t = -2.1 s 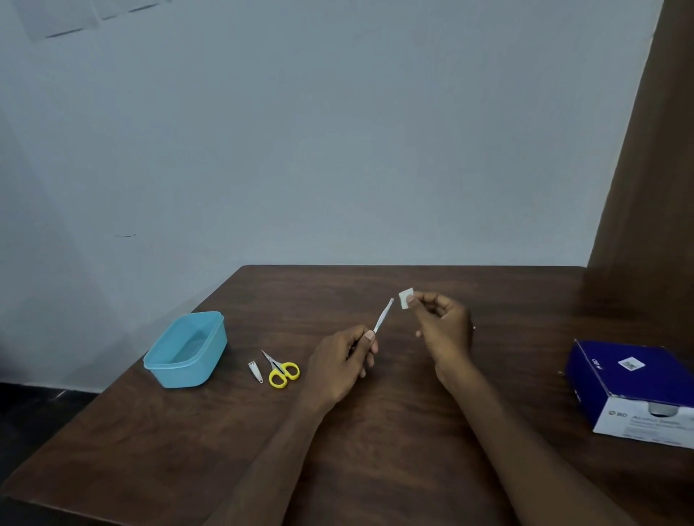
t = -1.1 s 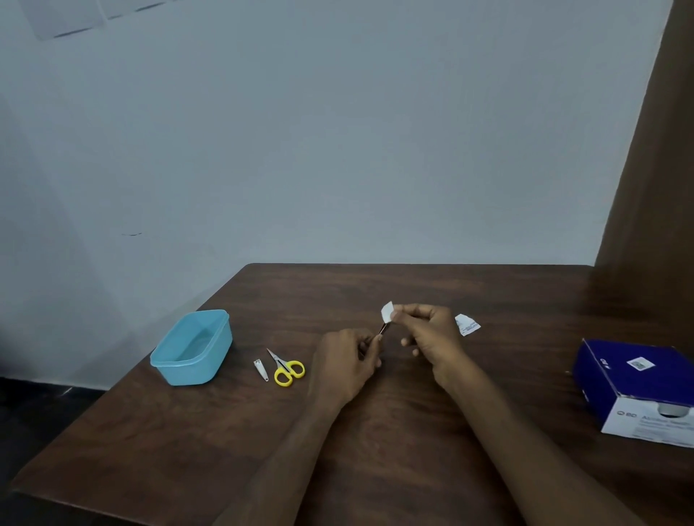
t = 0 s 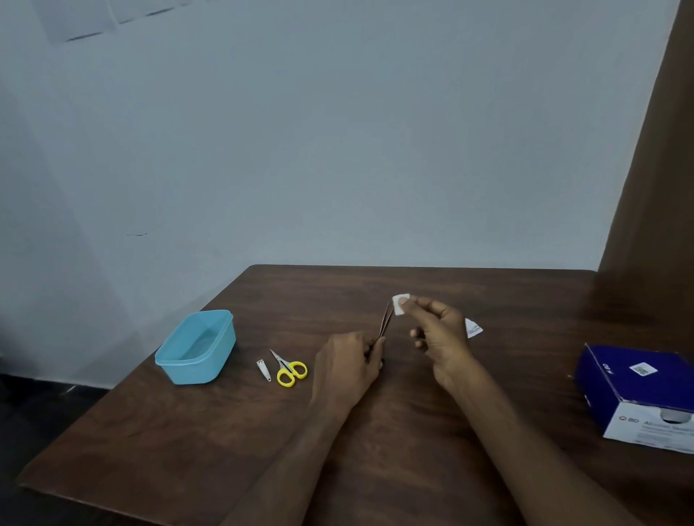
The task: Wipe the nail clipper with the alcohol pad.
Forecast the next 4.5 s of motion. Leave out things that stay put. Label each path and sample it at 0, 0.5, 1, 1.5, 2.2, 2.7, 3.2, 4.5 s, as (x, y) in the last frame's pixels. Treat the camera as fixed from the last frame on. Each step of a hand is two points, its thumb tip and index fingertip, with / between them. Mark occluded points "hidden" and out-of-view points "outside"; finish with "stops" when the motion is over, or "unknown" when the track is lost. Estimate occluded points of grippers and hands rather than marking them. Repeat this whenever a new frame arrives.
metal tweezers: (385, 323) (393, 322) (392, 327) (381, 312) (366, 330) (367, 321) (365, 323) (371, 337)
white alcohol pad: (401, 304) (390, 312) (397, 306) (375, 321) (376, 331) (390, 313) (385, 326) (386, 327)
left hand: (380, 337)/(367, 358) (392, 339)/(377, 348) (392, 341)/(392, 341) (376, 335)/(376, 344) (357, 317)/(359, 327) (350, 316)/(355, 320) (353, 320)/(351, 309) (356, 359)/(354, 365)
right hand: (401, 302)/(406, 303) (384, 309)/(402, 308) (394, 304)/(399, 302) (373, 321)/(379, 326) (372, 333)/(371, 329) (387, 312)/(389, 314) (378, 329)/(382, 327) (390, 326)/(391, 328)

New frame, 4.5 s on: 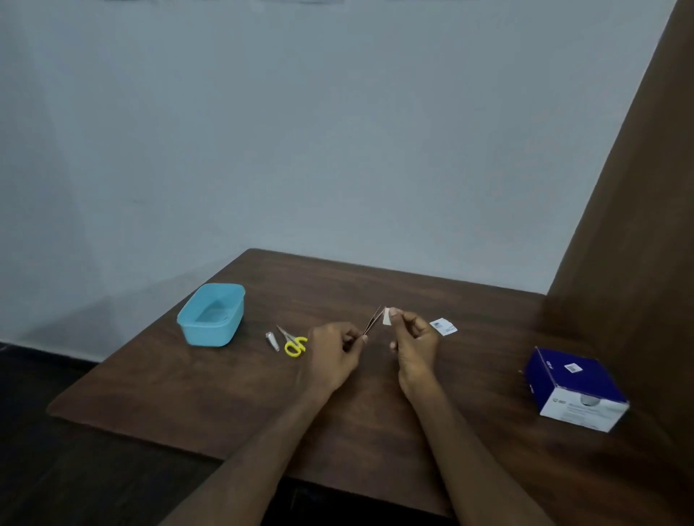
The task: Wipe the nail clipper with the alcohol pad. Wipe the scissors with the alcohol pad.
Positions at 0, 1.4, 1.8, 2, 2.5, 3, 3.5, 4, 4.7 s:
metal tweezers: (372, 323) (220, 317) stops
white alcohol pad: (388, 316) hidden (323, 337) (322, 339) (317, 340) (321, 337) (367, 315) (385, 315) (387, 320)
silver nail clipper: (272, 342) (272, 342) (272, 342) (272, 342) (276, 339) (292, 332) (343, 312) (367, 311) (367, 323)
left hand: (361, 338)/(359, 343) (212, 311)/(187, 303) (284, 333)/(275, 331) (280, 336)/(271, 336) (274, 335)/(270, 338) (285, 333)/(284, 335) (335, 311)/(334, 314) (359, 309)/(359, 311) (360, 323)/(357, 320)
right hand: (392, 314)/(392, 317) (318, 339)/(318, 341) (325, 331)/(328, 334) (326, 334)/(327, 336) (321, 334)/(320, 335) (327, 330)/(325, 333) (365, 321)/(359, 307) (372, 317)/(375, 311) (376, 324)/(374, 320)

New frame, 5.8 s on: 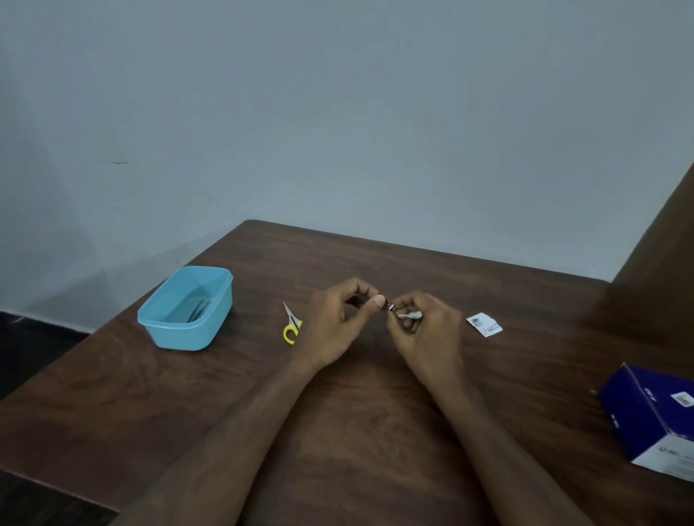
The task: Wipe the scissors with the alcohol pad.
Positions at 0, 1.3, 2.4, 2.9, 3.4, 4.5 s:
white alcohol pad: (410, 316) (405, 288) (420, 290) (427, 283) stops
silver nail clipper: (386, 306) (386, 292) (411, 297) stops
left hand: (378, 299)/(377, 303) (373, 290)/(382, 286) (406, 300)/(412, 296) stops
right hand: (391, 313)/(396, 313) (403, 287)/(408, 280) (419, 292)/(423, 284) (425, 284)/(421, 288) (423, 281)/(418, 286) (426, 282)/(424, 284)

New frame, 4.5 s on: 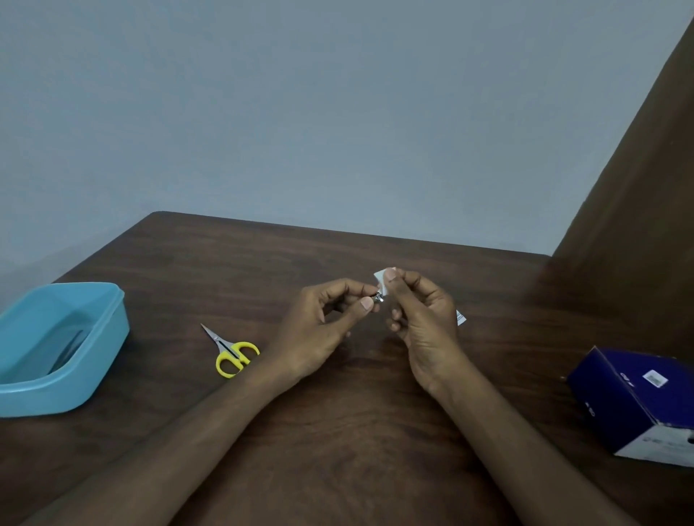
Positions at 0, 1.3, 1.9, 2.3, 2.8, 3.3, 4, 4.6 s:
white alcohol pad: (384, 280) (374, 296) (381, 290) (369, 292) (370, 297) (375, 295) (394, 289) (353, 303)
silver nail clipper: (375, 298) (361, 317) (361, 291) (367, 296) (373, 298) (371, 304) (377, 310) (362, 296)
left hand: (363, 303)/(371, 296) (355, 317)/(360, 312) (351, 305)/(348, 307) (354, 315)/(353, 310) (354, 318)/(356, 315) (356, 320)/(356, 319) (364, 315)/(355, 321) (356, 305)/(338, 309)
right hand: (386, 277)/(384, 279) (368, 290)/(386, 272) (384, 290)/(394, 282) (378, 292)/(370, 299) (378, 299)/(372, 308) (381, 297)/(377, 306) (390, 284)/(402, 294) (364, 310)/(357, 298)

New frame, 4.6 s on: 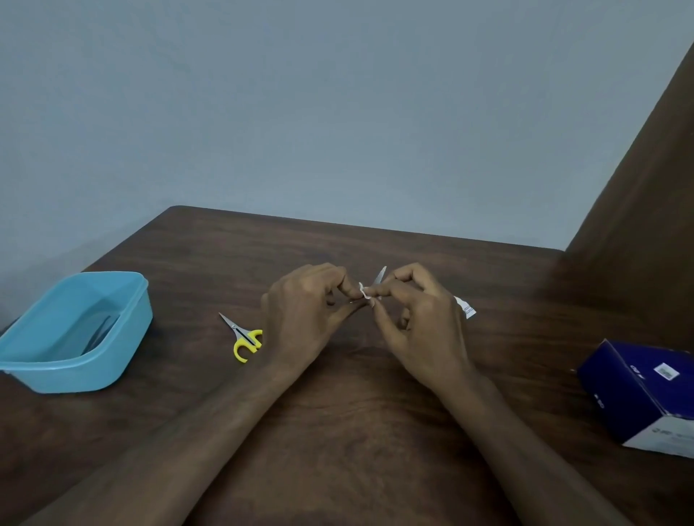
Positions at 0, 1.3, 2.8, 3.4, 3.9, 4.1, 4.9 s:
white alcohol pad: (365, 293) (377, 278) (376, 290) (377, 291) (382, 296) (399, 284) (384, 297)
silver nail clipper: (374, 286) (369, 281) (367, 285) (366, 285) (365, 278) (363, 276) (374, 291)
left hand: (368, 295)/(350, 299) (370, 284)/(359, 263) (365, 290)/(360, 280) (364, 289)/(361, 275) (353, 277)/(351, 260) (351, 275)/(348, 259) (369, 283)/(361, 282)
right hand: (375, 300)/(369, 288) (383, 279)/(388, 285) (373, 291)/(381, 292) (372, 290)/(381, 291) (380, 291)/(386, 292) (403, 278)/(403, 279) (376, 297)/(377, 288)

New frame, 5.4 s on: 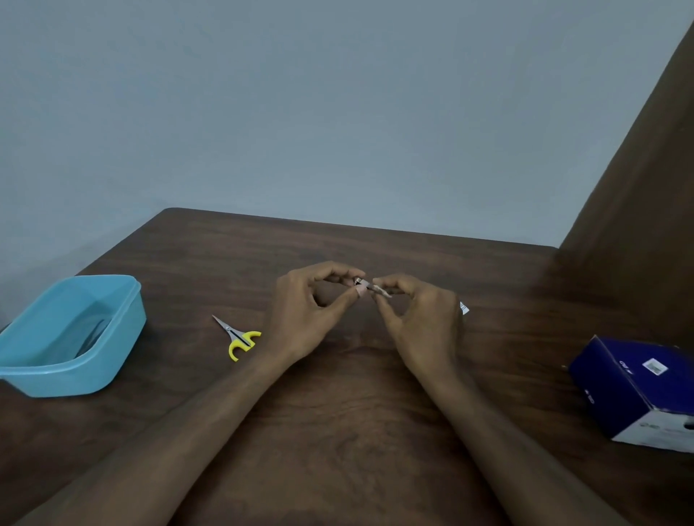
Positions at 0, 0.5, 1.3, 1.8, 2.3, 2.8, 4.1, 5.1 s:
white alcohol pad: (382, 293) (376, 293) (368, 294) (369, 296) (377, 295) (389, 279) (385, 279) (395, 265)
silver nail clipper: (367, 285) (357, 282) (360, 278) (361, 280) (379, 280) (381, 271) stops
left hand: (360, 285)/(360, 276) (356, 287)/(350, 281) (357, 281)/(355, 272) (359, 283)/(354, 277) (377, 281)/(371, 274) (379, 276)/(376, 271) stops
right hand: (378, 289)/(378, 280) (367, 287)/(363, 282) (371, 292)/(370, 283) (370, 292)/(376, 277) (377, 287)/(389, 276) (389, 276)/(387, 276) (384, 276)/(382, 272) (400, 267)/(398, 260)

